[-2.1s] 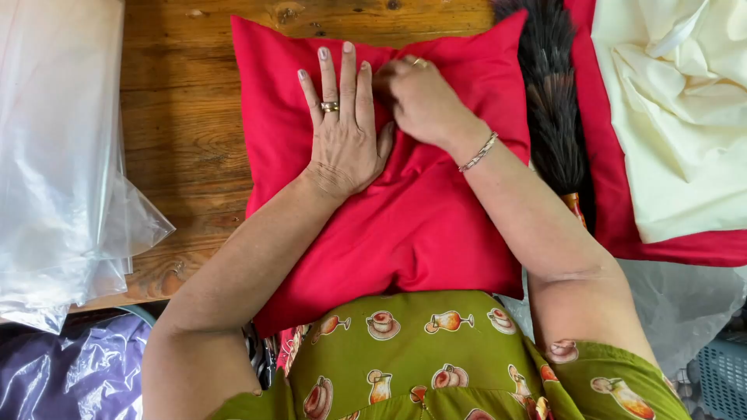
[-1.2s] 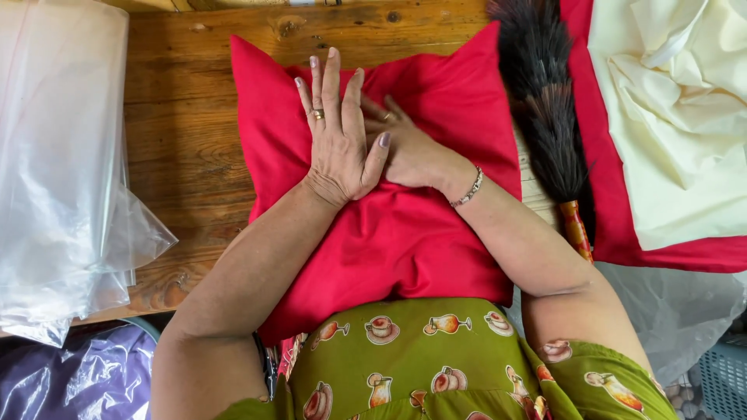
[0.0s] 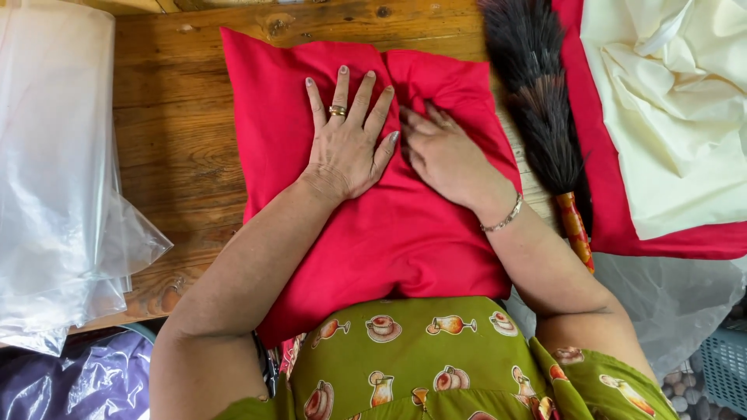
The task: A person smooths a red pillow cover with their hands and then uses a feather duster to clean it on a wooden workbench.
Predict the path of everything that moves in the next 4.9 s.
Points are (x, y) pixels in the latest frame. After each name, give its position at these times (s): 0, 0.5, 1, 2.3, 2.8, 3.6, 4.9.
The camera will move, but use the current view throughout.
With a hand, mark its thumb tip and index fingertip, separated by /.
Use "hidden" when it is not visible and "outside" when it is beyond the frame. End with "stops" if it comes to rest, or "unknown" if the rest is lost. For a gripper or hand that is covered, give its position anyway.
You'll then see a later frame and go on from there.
red pillow: (376, 177) (375, 175) (379, 175) (354, 158) (333, 153) (360, 140) (388, 165)
left hand: (398, 134)/(391, 86) (400, 138)/(385, 90) (400, 143)/(390, 98) (369, 195)/(333, 131) (348, 156)/(310, 99) (353, 142)/(293, 79) (337, 137)/(317, 125)
right hand: (408, 152)/(399, 129) (424, 104)/(448, 69) (406, 127)/(403, 86) (418, 123)/(426, 122) (388, 190)/(373, 171) (398, 126)/(397, 82) (417, 116)/(434, 79)

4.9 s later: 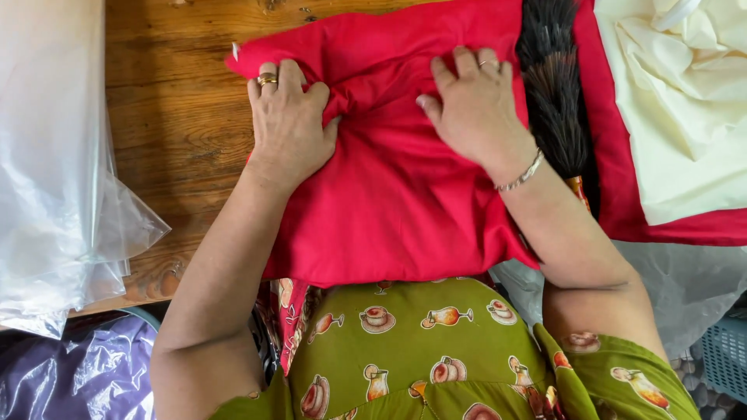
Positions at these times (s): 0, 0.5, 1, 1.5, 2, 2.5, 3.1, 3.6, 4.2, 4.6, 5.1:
red pillow: (389, 148) (385, 145) (390, 148) (390, 133) (391, 131) (377, 109) (375, 95) (383, 93) (382, 97) (386, 91) (356, 106)
left hand: (336, 119)/(315, 107) (332, 134)/(365, 99) (347, 141)/(356, 95) (355, 121)/(351, 69) (328, 111)/(310, 90) (306, 47)/(273, 15) (355, 146)/(353, 116) (377, 137)/(358, 134) (356, 154)/(357, 130) (357, 172)/(350, 126) (372, 165)/(349, 109)
right hand: (419, 97)/(436, 58) (397, 129)/(393, 95) (421, 85)/(435, 53) (417, 56)/(429, 20) (410, 75)/(425, 33) (464, 35)/(466, 7) (378, 182)/(379, 138) (374, 196)/(375, 173) (367, 213)/(368, 198) (414, 179)/(431, 132) (427, 177)/(429, 142)

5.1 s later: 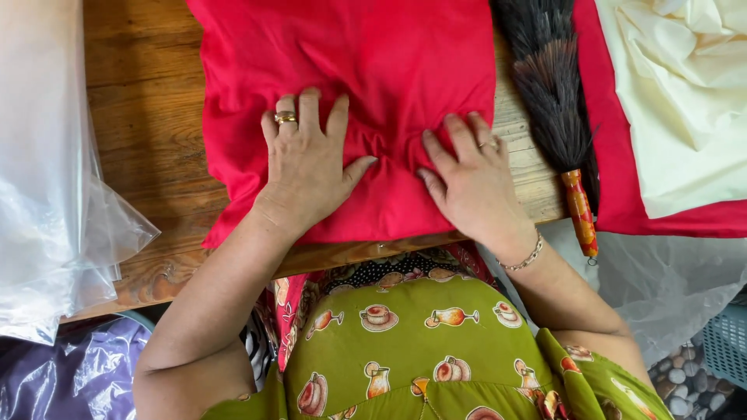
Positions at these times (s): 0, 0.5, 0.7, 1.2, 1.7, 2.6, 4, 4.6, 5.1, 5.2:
red pillow: (348, 99) (357, 131) (369, 129) (366, 142) (361, 158) (371, 144) (370, 88) stops
left hand: (366, 161)/(341, 103) (342, 124)/(316, 62) (360, 136)/(342, 87) (349, 100)/(337, 101) (355, 91)/(323, 86) (354, 77)/(331, 26) (352, 130)/(337, 80) (338, 106)/(334, 70) (349, 116)/(349, 79) (349, 119)/(351, 81)
right hand: (421, 173)/(424, 136) (394, 182)/(373, 140) (415, 113)/(418, 67) (403, 132)/(423, 137) (373, 123)/(360, 112) (362, 56)/(347, 11) (373, 178)/(358, 146) (345, 160)/(346, 147) (316, 222)/(321, 214) (336, 199)/(355, 202)

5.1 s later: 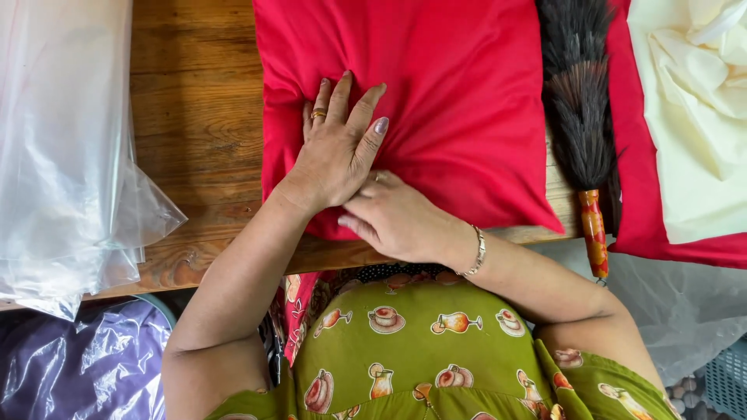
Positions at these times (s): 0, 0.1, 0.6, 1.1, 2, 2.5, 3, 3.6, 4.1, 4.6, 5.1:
red pillow: (403, 96) (405, 99) (406, 108) (406, 109) (407, 103) (394, 107) (416, 119) (403, 107) (397, 102) (408, 113) (432, 124)
feather duster: (580, 108) (580, 108) (580, 108) (580, 108) (580, 108) (580, 108) (580, 108) (601, 107) (523, 107) (409, 113) (399, 158)
left hand: (384, 121)/(383, 85) (383, 124)/(385, 87) (398, 138)/(385, 89) (411, 203)/(393, 167) (401, 178)/(376, 123) (414, 164)/(389, 109) (394, 121)/(366, 63) (414, 177)/(395, 112) (368, 134)/(330, 78) (373, 140)/(339, 91) (389, 160)/(378, 96)
right hand: (341, 222)/(344, 215) (361, 201)/(378, 205) (386, 228)/(394, 222) (426, 210)/(429, 186) (461, 181)/(466, 141) (427, 186)/(430, 149) (424, 137)/(408, 109) (602, 147)/(608, 132) (542, 145)/(538, 107) (451, 147)/(431, 110) (443, 184)/(418, 150)

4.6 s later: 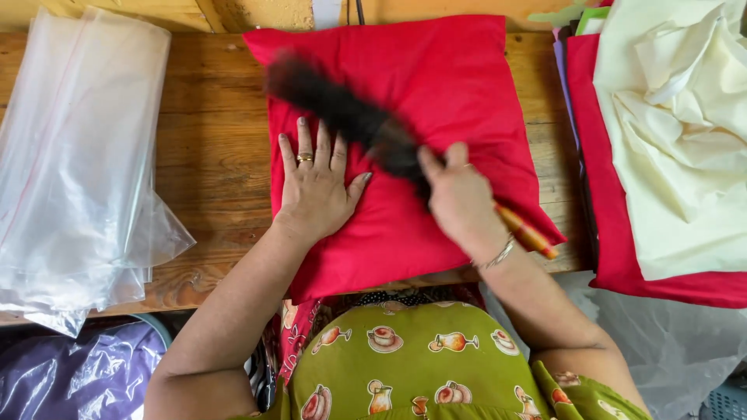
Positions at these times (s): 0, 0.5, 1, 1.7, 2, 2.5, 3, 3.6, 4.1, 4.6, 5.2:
red pillow: (402, 154) (423, 164) (414, 170) (413, 165) (405, 164) (408, 179) (390, 186) (385, 181) (392, 184) (405, 189) (409, 183)
feather duster: (403, 154) (392, 193) (480, 158) (414, 173) (519, 145) (525, 152) (423, 168) (507, 145) (484, 152) (456, 162) (433, 181)
left hand: (369, 177)/(341, 133) (384, 195)/(375, 139) (398, 190)/(370, 139) (358, 175)/(315, 129) (348, 171)/(302, 166) (372, 190)/(342, 200) (383, 187)/(339, 147) (365, 173)/(324, 139) (347, 133)/(338, 98) (361, 129)/(304, 86) (350, 139)/(320, 89)
right hand: (441, 186)/(423, 152) (433, 218)/(410, 187) (504, 201)/(494, 162) (447, 207)/(426, 182) (534, 178)/(531, 145) (545, 184)/(539, 154) (452, 205)/(434, 173) (515, 185)/(514, 151) (513, 195)/(503, 155) (483, 197)/(475, 160) (466, 223)/(457, 183)

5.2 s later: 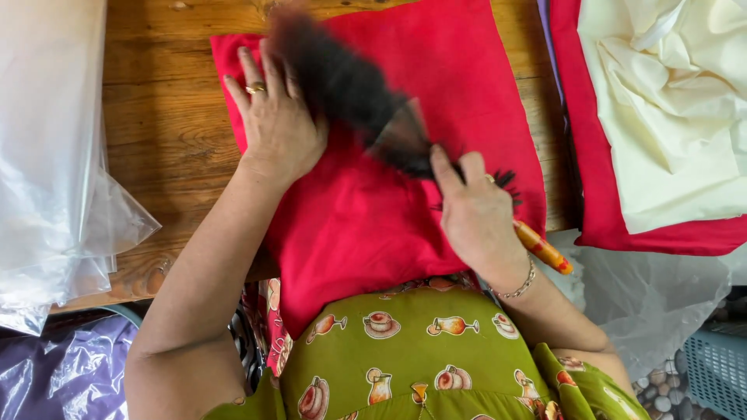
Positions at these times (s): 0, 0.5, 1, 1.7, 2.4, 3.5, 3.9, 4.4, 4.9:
red pillow: (388, 152) (379, 152) (317, 149) (311, 146) (354, 159) (309, 155) (292, 159) (333, 122) (330, 123)
feather duster: (411, 146) (454, 116) (442, 118) (424, 126) (535, 84) (473, 140) (498, 121) (477, 114) (480, 104)
left hand: (321, 107)/(283, 51) (288, 110)/(276, 114) (282, 116)/(265, 60) (358, 161)/(326, 105) (387, 182)/(360, 98) (319, 142)/(271, 144) (367, 214)/(354, 119) (322, 51)/(296, 40) (361, 123)/(317, 70)
right hand: (448, 190)/(437, 148) (480, 164)/(470, 126) (473, 163)/(461, 124) (458, 142)/(442, 116) (527, 111)/(525, 83) (504, 175)/(493, 138) (521, 158)/(511, 126) (509, 157)/(498, 119) (506, 146)/(499, 108)

